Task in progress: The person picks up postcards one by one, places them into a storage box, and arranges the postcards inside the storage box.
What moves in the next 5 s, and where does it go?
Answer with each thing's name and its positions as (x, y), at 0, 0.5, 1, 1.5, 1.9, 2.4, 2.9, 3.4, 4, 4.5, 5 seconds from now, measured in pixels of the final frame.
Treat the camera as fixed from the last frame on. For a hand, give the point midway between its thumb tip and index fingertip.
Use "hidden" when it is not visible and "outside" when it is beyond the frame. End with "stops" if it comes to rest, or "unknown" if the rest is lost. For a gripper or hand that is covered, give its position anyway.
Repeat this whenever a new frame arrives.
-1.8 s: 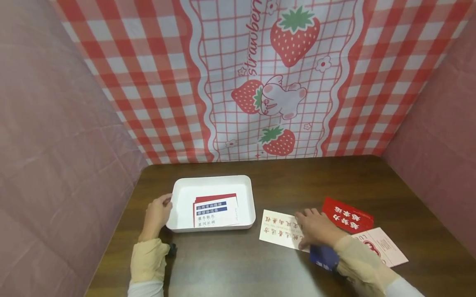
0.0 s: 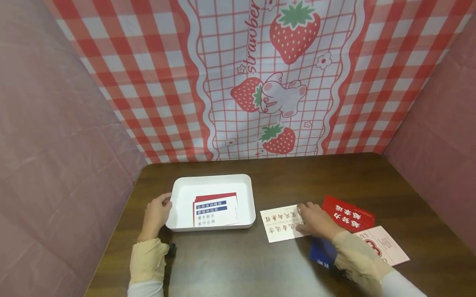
cream postcard with gold characters: (286, 223) (285, 224) (287, 224) (287, 229) (286, 229) (289, 228) (288, 222) (288, 212) (286, 201) (283, 193) (277, 190)
right hand: (300, 219) (294, 219) (299, 220) (302, 215) (303, 213) (304, 210) (305, 204) (307, 197) (310, 191) (308, 185) (303, 181)

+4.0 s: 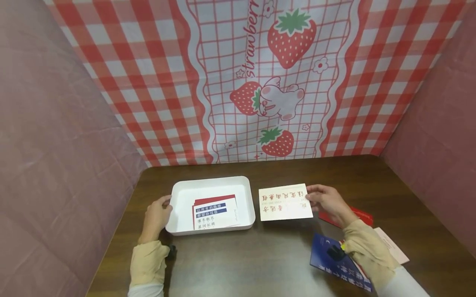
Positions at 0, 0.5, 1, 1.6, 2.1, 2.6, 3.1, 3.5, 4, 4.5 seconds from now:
cream postcard with gold characters: (286, 202) (282, 195) (276, 191) (273, 189) (269, 188) (265, 188) (260, 189) (256, 189) (251, 190) (248, 193)
right hand: (308, 192) (307, 186) (301, 183) (298, 181) (295, 179) (291, 179) (285, 180) (281, 180) (277, 181) (272, 184)

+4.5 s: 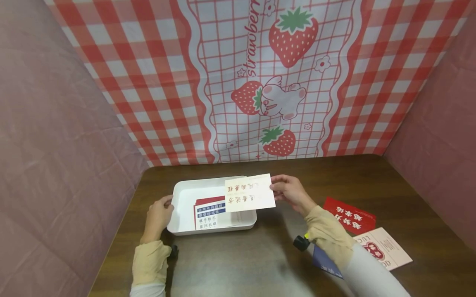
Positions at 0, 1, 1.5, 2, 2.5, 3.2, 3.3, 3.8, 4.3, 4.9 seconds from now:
cream postcard with gold characters: (249, 193) (237, 207) (226, 210) (219, 212) (216, 214) stops
right hand: (274, 184) (258, 195) (248, 197) (243, 201) (242, 202) (253, 201) (254, 200) (262, 198) (276, 195) (293, 193)

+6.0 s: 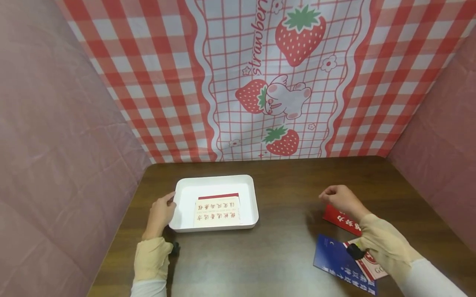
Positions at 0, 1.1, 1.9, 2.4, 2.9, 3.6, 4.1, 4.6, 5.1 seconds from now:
red postcard with white characters: (347, 219) (347, 219) (350, 217) (350, 217) (349, 216) (349, 215) (347, 213) (344, 209) (343, 208)
right hand: (324, 198) (345, 201) (356, 215) (360, 218) unknown

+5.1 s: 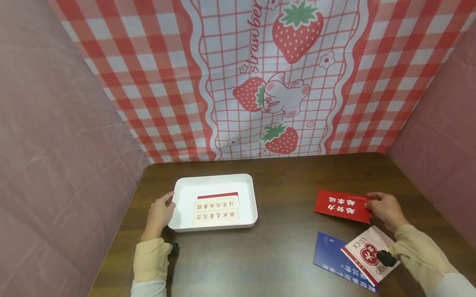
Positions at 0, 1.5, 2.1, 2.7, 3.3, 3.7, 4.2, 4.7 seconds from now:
red postcard with white characters: (343, 206) (339, 198) (335, 195) (332, 194) (329, 195) (325, 194) (319, 192) (313, 190)
right hand: (370, 200) (364, 188) (359, 184) (356, 183) (352, 182) (347, 182) (341, 180) (336, 179)

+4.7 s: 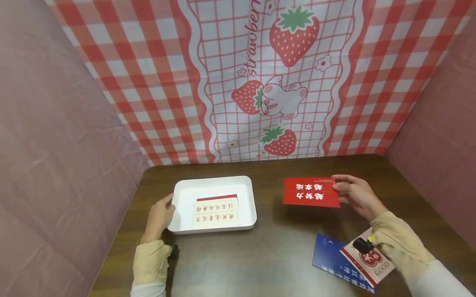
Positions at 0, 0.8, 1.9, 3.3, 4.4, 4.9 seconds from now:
red postcard with white characters: (311, 191) (299, 187) (288, 184) (264, 186) (249, 193) (242, 195)
right hand: (334, 180) (323, 176) (314, 172) (290, 172) (273, 179) (266, 181)

